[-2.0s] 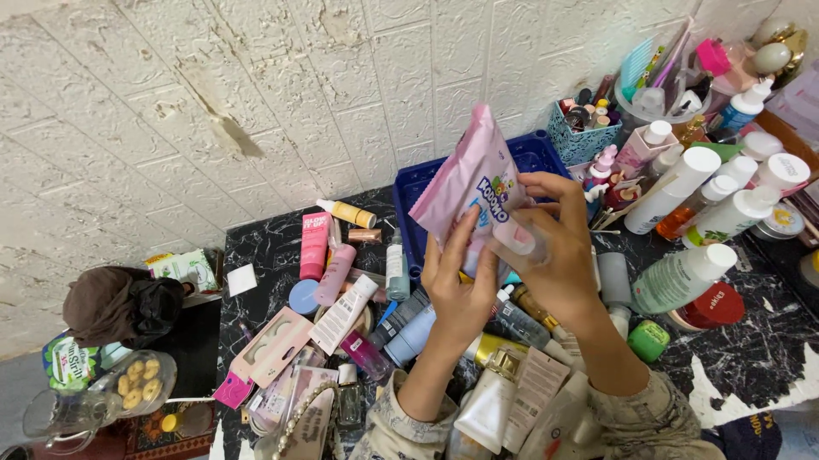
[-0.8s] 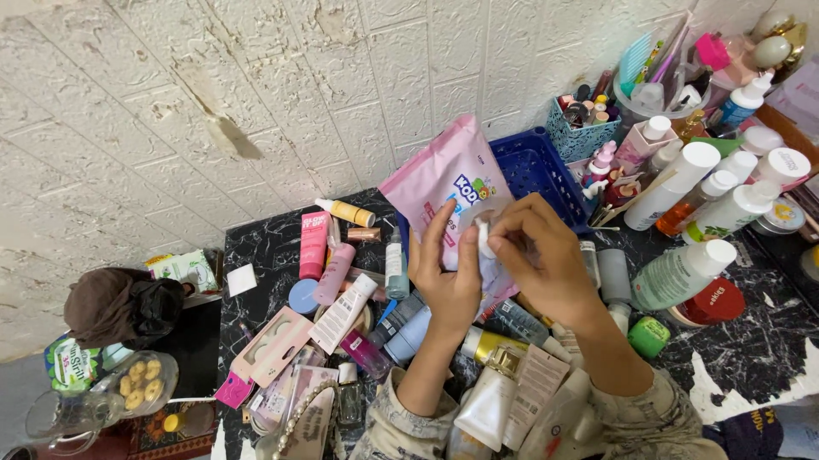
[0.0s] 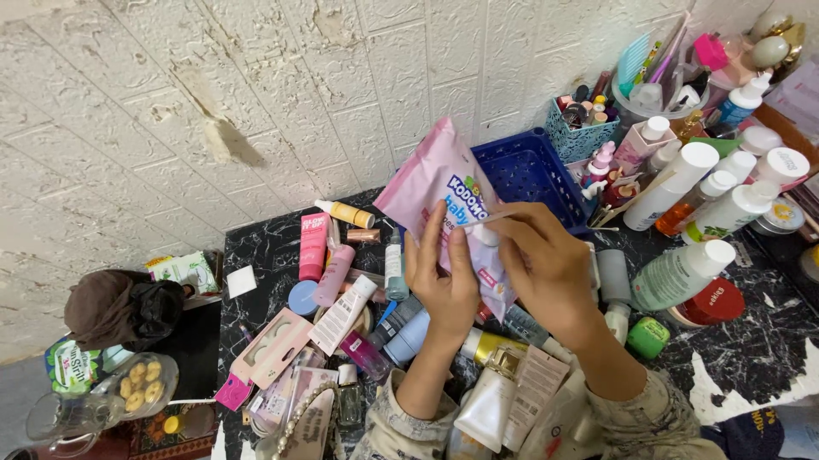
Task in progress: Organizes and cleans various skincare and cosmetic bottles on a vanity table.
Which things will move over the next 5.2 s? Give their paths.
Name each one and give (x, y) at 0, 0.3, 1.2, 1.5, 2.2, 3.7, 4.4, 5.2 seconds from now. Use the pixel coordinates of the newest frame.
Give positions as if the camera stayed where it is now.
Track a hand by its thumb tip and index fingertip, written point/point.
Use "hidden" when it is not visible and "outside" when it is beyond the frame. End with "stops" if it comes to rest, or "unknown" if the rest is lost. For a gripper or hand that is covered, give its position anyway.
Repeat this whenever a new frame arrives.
pink baby wipes pack: (450, 208) (454, 205) (455, 216) (436, 210) outside (766, 362) stops
white wet wipe: (508, 237) (535, 240) (621, 250) (756, 387) (749, 445) (484, 252) (521, 232) (487, 232)
yellow bottle: hidden hidden hidden (486, 289) (486, 289) (477, 232) (496, 276) (477, 250)
left hand: (458, 230)/(443, 205) (465, 235)/(449, 211) (464, 232)/(410, 191) (432, 219)/(384, 186) (436, 253)/(416, 219) (458, 240)/(490, 229) (489, 247)/(493, 242) (454, 240)/(472, 232)
right hand: (500, 238)/(498, 224) (484, 243)/(496, 230) (784, 289)/(761, 280) outside outside (478, 292)/(459, 263) (501, 221)/(516, 232) (476, 228)/(476, 182)

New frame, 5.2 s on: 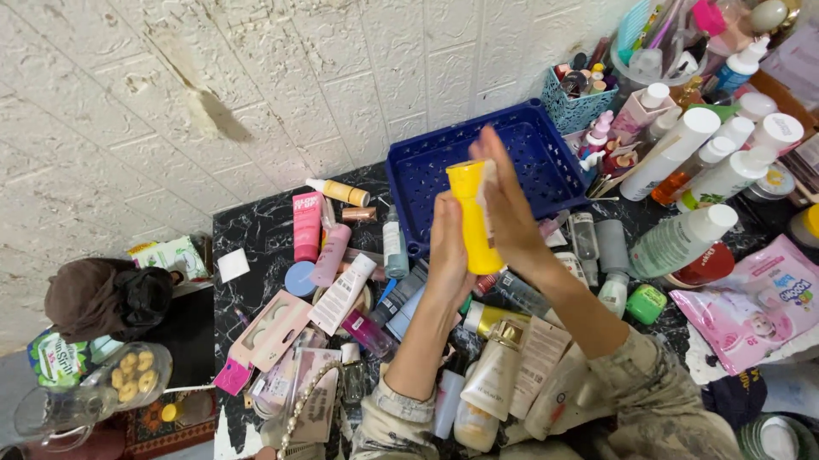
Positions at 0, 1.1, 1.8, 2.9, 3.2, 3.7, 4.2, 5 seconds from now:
white wet wipe: (488, 198) (445, 265) (647, 159) (805, 246) (801, 247) (796, 247) (666, 158) (601, 161)
yellow bottle: (476, 217) (454, 192) (494, 203) (534, 98) (536, 95) (571, 167) (608, 175) (608, 175)
light blue bottle: (406, 314) (406, 314) (406, 314) (406, 314) (406, 314) (406, 314) (406, 314) (437, 300)
left hand: (452, 210)/(469, 202) (426, 202)/(449, 186) (489, 196)/(487, 181) (527, 125)/(512, 98) (541, 121)/(511, 97) (566, 201)/(549, 158) (429, 194)/(404, 154) (438, 335)/(417, 294)
right hand: (477, 194)/(476, 147) (482, 251)/(458, 225) (640, 160)/(633, 172) outside outside outside (677, 167)/(676, 151) (637, 155)/(636, 154)

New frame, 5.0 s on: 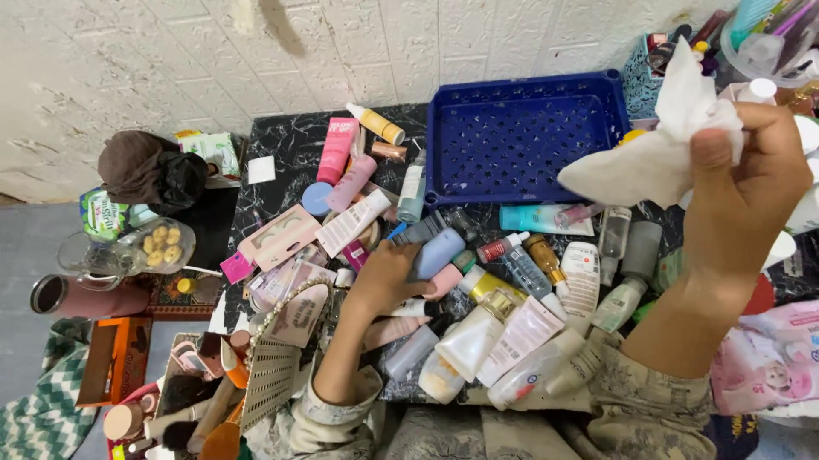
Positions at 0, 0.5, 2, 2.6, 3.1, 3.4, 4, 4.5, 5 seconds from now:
white wet wipe: (659, 141) (669, 135) (552, 204) (553, 143) (438, 205) (598, 147) (636, 148) (621, 114) (668, 110)
light blue bottle: (435, 254) (421, 189) (460, 160) (550, 207) (418, 154) (314, 156) (438, 280) outside (238, 444)
left hand: (429, 289)/(420, 244) (436, 237)/(410, 186) (432, 127)/(457, 90) (550, 206)/(551, 166) (391, 139)/(439, 133) (271, 146)/(322, 124) (468, 328)/(427, 229) outside (336, 440)/(343, 422)
right hand: (706, 140)/(708, 142) (707, 126)/(712, 122) (574, 216)/(554, 179) (595, 170)/(590, 139) (480, 216)/(464, 186) (660, 162)/(642, 139) (679, 133)/(663, 127) (599, 187)/(591, 186) (722, 129)/(712, 132)

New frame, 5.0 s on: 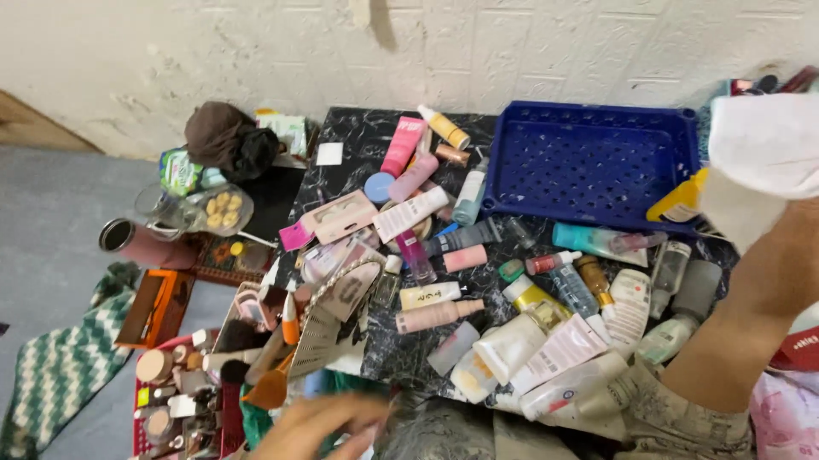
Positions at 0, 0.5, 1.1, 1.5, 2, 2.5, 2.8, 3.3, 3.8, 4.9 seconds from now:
white wet wipe: (761, 160) (772, 168) (570, 149) (682, 142) (626, 215) (615, 210) (671, 206) (678, 177) (614, 237) (649, 246)
light blue bottle: (274, 399) (316, 386) hidden hidden hidden hidden hidden hidden hidden hidden
dark gray tube: (461, 238) (478, 237) (643, 114) (628, 207) (635, 183) (623, 194) (659, 170) (557, 157) (574, 176) (615, 208)
left hand: (370, 416)/(379, 400) (450, 258)/(457, 228) (537, 185)/(572, 170) (581, 184)/(635, 201) (592, 184)/(583, 162) (569, 181)/(586, 179) (562, 167)/(600, 160) (539, 170)/(564, 138) (601, 234)/(573, 183) (564, 225)/(596, 208)
right hand: outside/(807, 190) outside/(807, 196) (538, 235)/(554, 182) (689, 159)/(719, 108) (642, 179)/(640, 171) (630, 200)/(630, 207) (653, 189)/(647, 181) (668, 234)/(643, 198) (611, 220)/(623, 222) (628, 241)/(646, 215)

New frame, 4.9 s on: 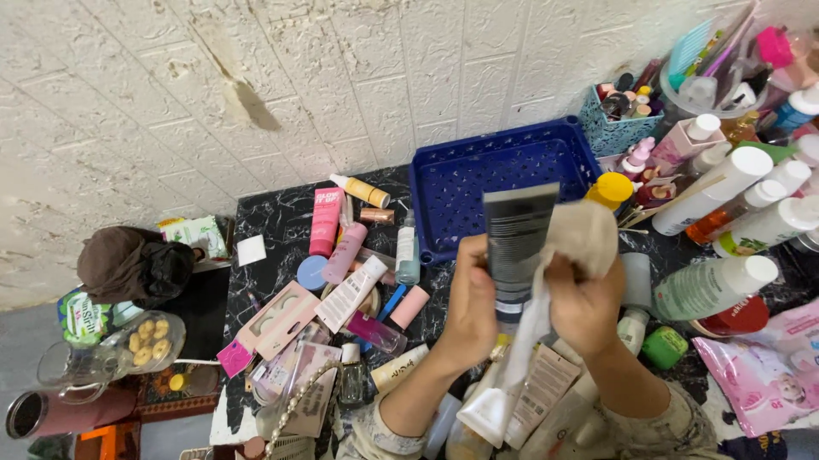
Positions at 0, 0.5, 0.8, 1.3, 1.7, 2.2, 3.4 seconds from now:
white wet wipe: (563, 262) (599, 254) (601, 262) (597, 266) (565, 240) (581, 256) (724, 254)
dark gray tube: (517, 249) (516, 282) (513, 283) (512, 285) (542, 252) (521, 269) (422, 145)
left hand: (481, 277)/(506, 245) (474, 304)/(504, 259) (473, 305)/(501, 263) (478, 306)/(506, 262) (518, 258)/(528, 240) (480, 277)/(510, 242) (432, 152)/(413, 143)
right hand: (544, 262)/(551, 234) (590, 247)/(598, 219) (560, 250)/(570, 216) (529, 266)/(539, 224) (546, 244)/(548, 225) (615, 273)/(587, 243) outside/(719, 188)

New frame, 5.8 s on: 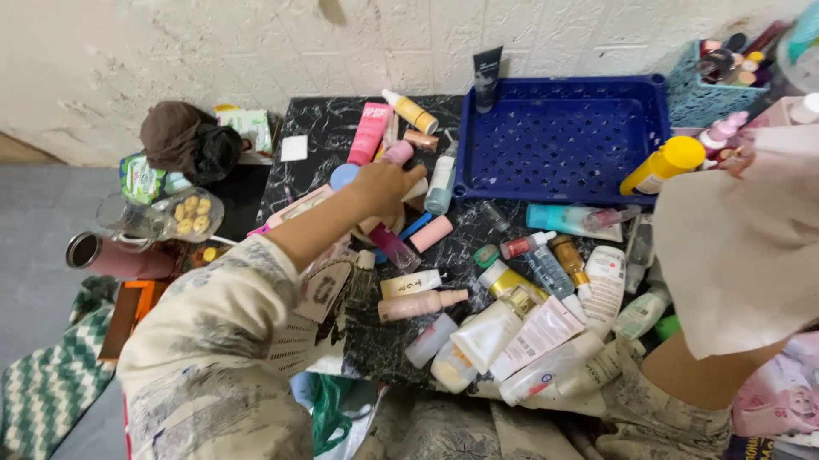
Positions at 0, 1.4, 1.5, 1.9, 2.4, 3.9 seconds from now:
white wet wipe: (742, 249) (719, 163) (698, 168) (647, 183) (677, 186) outside
white and pale pink tube: (412, 188) (640, 91) hidden (500, 141) (522, 103) (599, 108)
left hand: (399, 203)/(421, 171) (466, 134)/(500, 101) (469, 143)/(502, 89) (467, 149)/(472, 126) (478, 150)/(478, 120) (591, 122)/(582, 94)
right hand: outside (718, 157)/(727, 134) (696, 160)/(721, 141) (627, 175)/(658, 159) (652, 171)/(681, 155) outside

